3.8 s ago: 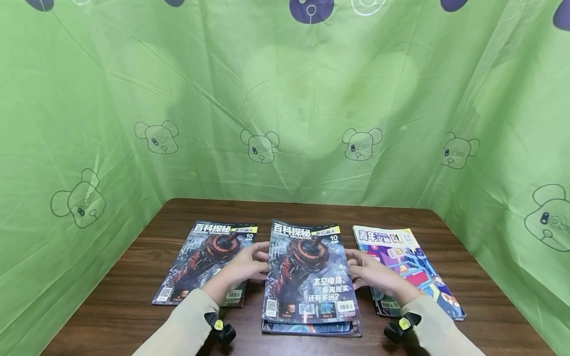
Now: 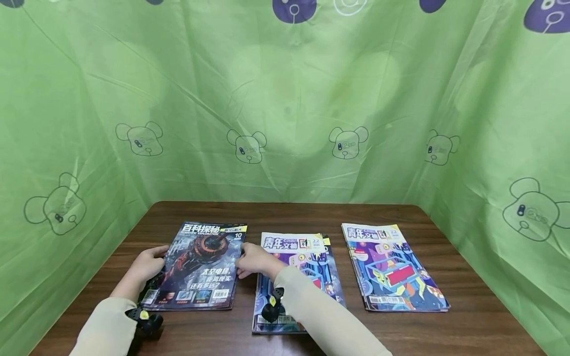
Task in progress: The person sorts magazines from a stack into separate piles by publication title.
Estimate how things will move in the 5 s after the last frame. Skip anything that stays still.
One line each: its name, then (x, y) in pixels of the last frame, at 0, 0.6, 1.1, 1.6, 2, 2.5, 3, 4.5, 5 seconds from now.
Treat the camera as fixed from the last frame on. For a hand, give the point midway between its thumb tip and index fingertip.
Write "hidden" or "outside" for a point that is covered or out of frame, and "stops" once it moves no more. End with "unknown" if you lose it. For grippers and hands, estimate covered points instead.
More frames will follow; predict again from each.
left hand: (160, 255) (163, 253) (176, 247) (198, 248) (207, 250) (224, 255) (239, 259) (258, 268) (267, 270)
right hand: (235, 257) (234, 258) (236, 260) (252, 257) (269, 258) (295, 256) (319, 255) (335, 264) (337, 265)

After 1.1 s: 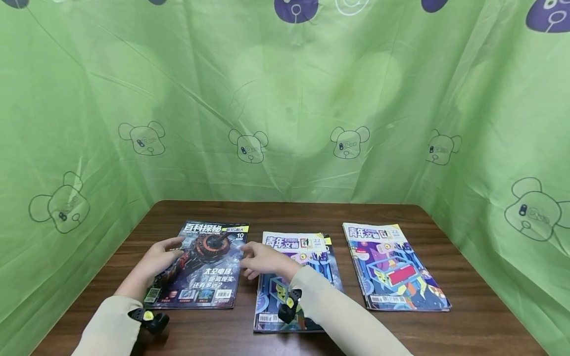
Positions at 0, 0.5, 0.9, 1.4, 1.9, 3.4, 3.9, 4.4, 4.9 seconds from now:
left hand: (178, 246) (200, 247) (209, 249) (226, 254) (241, 258) (260, 267) (269, 270) (271, 269) (272, 266)
right hand: (237, 259) (254, 256) (271, 257) (296, 255) (320, 254) (336, 264) stops

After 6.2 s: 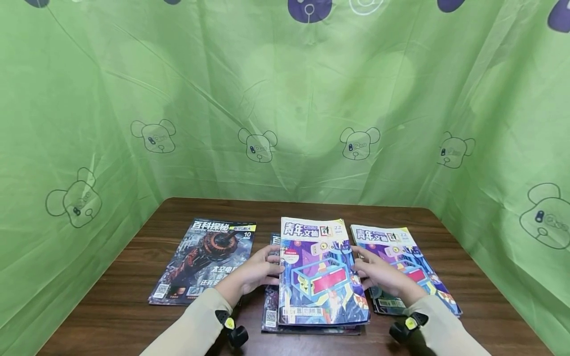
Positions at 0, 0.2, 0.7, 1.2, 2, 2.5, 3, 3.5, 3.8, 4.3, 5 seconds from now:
colorful youth digest magazine: (320, 270) (321, 268) (330, 264) (343, 260) (374, 256) (392, 259) (403, 263) (404, 266) stops
left hand: (281, 260) (283, 258) (291, 253) (305, 249) (337, 255) (356, 260) (370, 266) (372, 272) stops
right hand: (350, 257) (353, 256) (363, 255) (377, 251) (408, 250) (423, 251) (431, 253) (435, 258) stops

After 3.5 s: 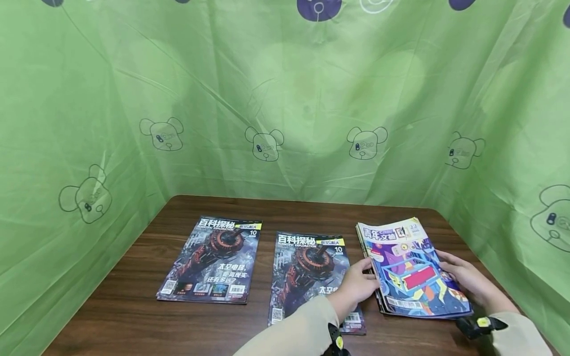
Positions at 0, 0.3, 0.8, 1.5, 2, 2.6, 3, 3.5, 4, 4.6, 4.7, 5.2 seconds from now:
left hand: (378, 273) (377, 274) (377, 276) (378, 274) (371, 267) (353, 258) (338, 256) (319, 255) (301, 258) (282, 259) (279, 260) (274, 265)
right hand: (442, 259) (442, 259) (442, 263) (443, 260) (436, 257) (413, 254) (393, 256) (376, 257) (364, 263) (359, 266) stops

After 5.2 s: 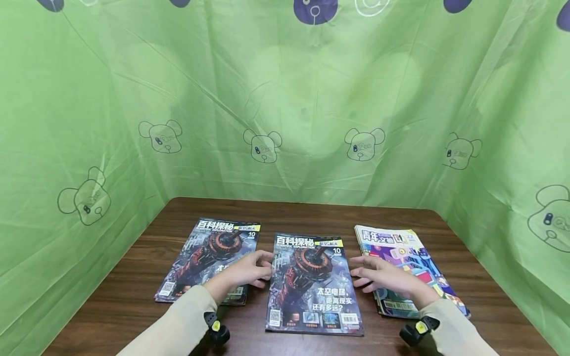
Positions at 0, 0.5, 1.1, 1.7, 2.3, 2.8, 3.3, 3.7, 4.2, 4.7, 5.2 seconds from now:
pair of dark science magazines with red space elevator covers: (313, 281) (312, 280) (312, 279) (312, 277) (313, 275) (313, 274) (309, 269) (303, 266) (288, 264) (269, 260) (249, 257)
left hand: (272, 266) (271, 273) (272, 273) (271, 272) (271, 271) (270, 268) (267, 263) (261, 259) (248, 255) (230, 249) (210, 246)
right hand: (353, 267) (353, 268) (352, 268) (351, 269) (351, 268) (350, 270) (346, 264) (340, 262) (326, 260) (305, 256) (285, 253)

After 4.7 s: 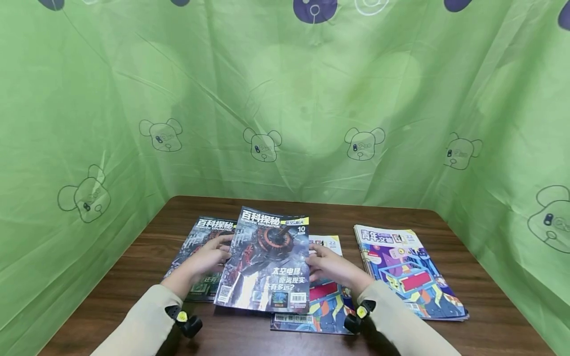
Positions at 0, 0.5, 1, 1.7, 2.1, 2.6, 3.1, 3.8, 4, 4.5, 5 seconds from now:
pair of dark science magazines with red space elevator covers: (268, 259) (248, 255) (233, 256) (217, 255) (214, 255) stops
left hand: (229, 248) (209, 245) (195, 243) (181, 244) (177, 245) (175, 247) (174, 249) (176, 246) (178, 241) (198, 238) (219, 242)
right hand: (303, 255) (284, 252) (268, 252) (251, 250) (249, 250) (248, 254) (249, 253) (249, 255) (250, 255) (262, 249) (277, 252)

